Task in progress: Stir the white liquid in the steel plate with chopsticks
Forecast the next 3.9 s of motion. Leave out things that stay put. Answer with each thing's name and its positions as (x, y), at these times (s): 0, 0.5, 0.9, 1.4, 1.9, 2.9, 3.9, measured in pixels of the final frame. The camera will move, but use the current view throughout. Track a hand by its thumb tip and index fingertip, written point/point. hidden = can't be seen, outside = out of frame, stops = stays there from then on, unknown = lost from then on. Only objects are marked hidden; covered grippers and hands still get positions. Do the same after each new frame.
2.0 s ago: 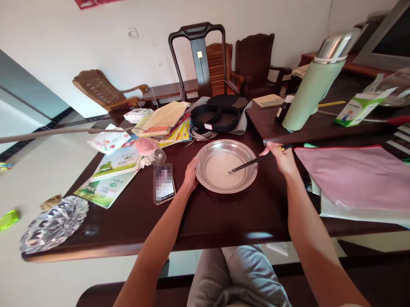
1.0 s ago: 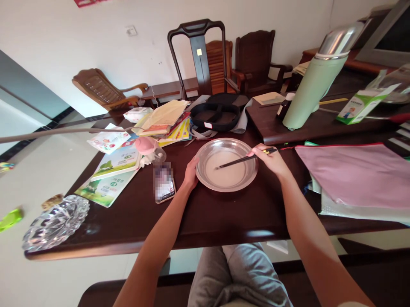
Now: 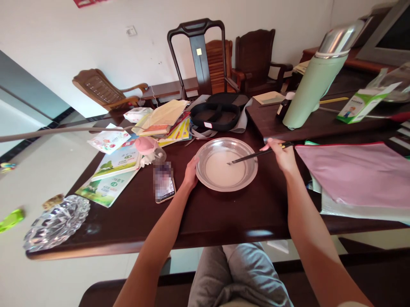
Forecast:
pair of black chopsticks: (259, 153) (260, 156) (259, 157) (254, 159) (248, 157) (260, 154) (253, 157)
right hand: (265, 139)/(261, 151) (263, 140)/(260, 153) (264, 139)/(262, 153) (257, 145)/(256, 156) (253, 147)/(252, 156) (266, 138)/(262, 151) (256, 146)/(254, 156)

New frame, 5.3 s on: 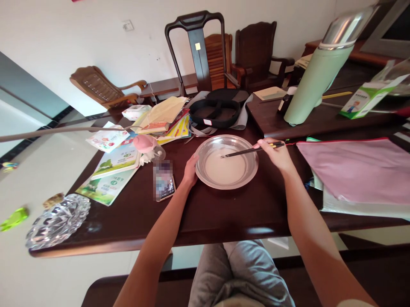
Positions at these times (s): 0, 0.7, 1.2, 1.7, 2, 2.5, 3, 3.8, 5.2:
right hand: (258, 140)/(255, 149) (255, 143)/(253, 153) (254, 144)/(252, 152) (261, 139)/(257, 148) (254, 144)/(252, 153) (256, 143)/(253, 151) (262, 138)/(258, 147) (256, 142)/(253, 151) (267, 135)/(262, 147)

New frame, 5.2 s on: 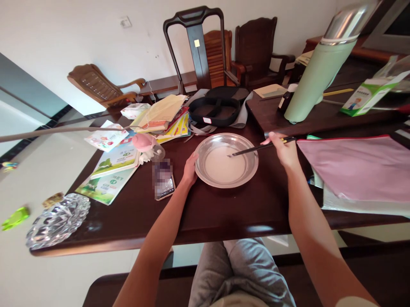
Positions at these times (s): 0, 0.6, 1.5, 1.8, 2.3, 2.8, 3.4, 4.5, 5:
pair of black chopsticks: (261, 147) (253, 153) (249, 153) (262, 151) (258, 153) (253, 154) (253, 148) (258, 153) (254, 153)
right hand: (267, 133)/(262, 145) (257, 140)/(254, 150) (254, 142)/(252, 152) (269, 133)/(264, 147) (262, 136)/(258, 150) (256, 141)/(254, 152) (258, 138)/(255, 148) (262, 136)/(259, 150) (257, 140)/(255, 151)

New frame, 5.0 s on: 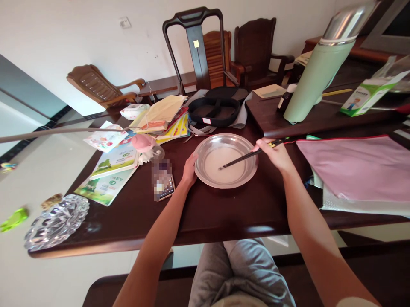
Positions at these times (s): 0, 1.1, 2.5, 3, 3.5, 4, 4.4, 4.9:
pair of black chopsticks: (253, 153) (259, 146) (261, 150) (259, 152) (252, 154) (248, 152) (250, 154) (248, 151)
right hand: (256, 141)/(254, 151) (266, 134)/(261, 145) (269, 131)/(265, 147) (264, 135)/(261, 149) (256, 140)/(254, 151) stops

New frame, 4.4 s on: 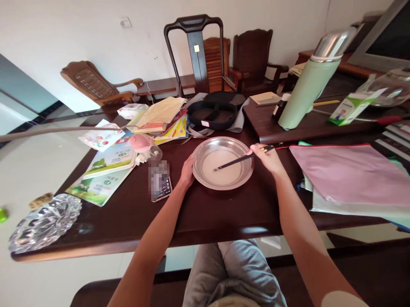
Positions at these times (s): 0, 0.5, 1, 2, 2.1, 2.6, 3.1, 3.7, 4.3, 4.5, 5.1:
pair of black chopsticks: (246, 158) (244, 155) (249, 152) (257, 154) (252, 157) (246, 157) (244, 156) (256, 151) (251, 157) (249, 152) (258, 155)
right hand: (250, 145)/(249, 156) (250, 145)/(248, 154) (254, 143)/(251, 151) (264, 138)/(259, 151) (257, 142)/(254, 155) (251, 145)/(249, 155) (250, 146)/(248, 154) (263, 138)/(258, 150) (255, 142)/(252, 154) (256, 141)/(252, 151) (265, 137)/(260, 151)

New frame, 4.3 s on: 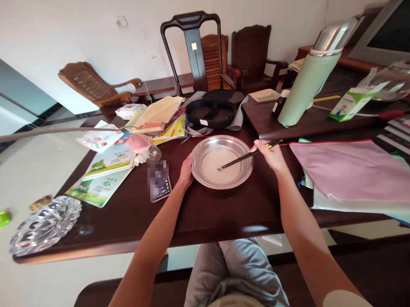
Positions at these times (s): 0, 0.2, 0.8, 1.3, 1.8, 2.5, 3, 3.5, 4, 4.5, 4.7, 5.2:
pair of black chopsticks: (250, 155) (249, 150) (257, 153) (255, 155) (250, 155) (257, 148) (259, 148) (259, 151) (258, 153) (255, 154) (246, 151) (251, 149)
right hand: (254, 140)/(252, 152) (255, 139)/(251, 149) (264, 134)/(259, 149) (260, 137)/(256, 151) (254, 141)/(252, 152) (265, 135)/(259, 146) (267, 133)/(261, 146) (266, 134)/(260, 148) (265, 134)/(260, 149) (261, 137)/(257, 151) (250, 143)/(248, 151) (255, 139)/(252, 149)

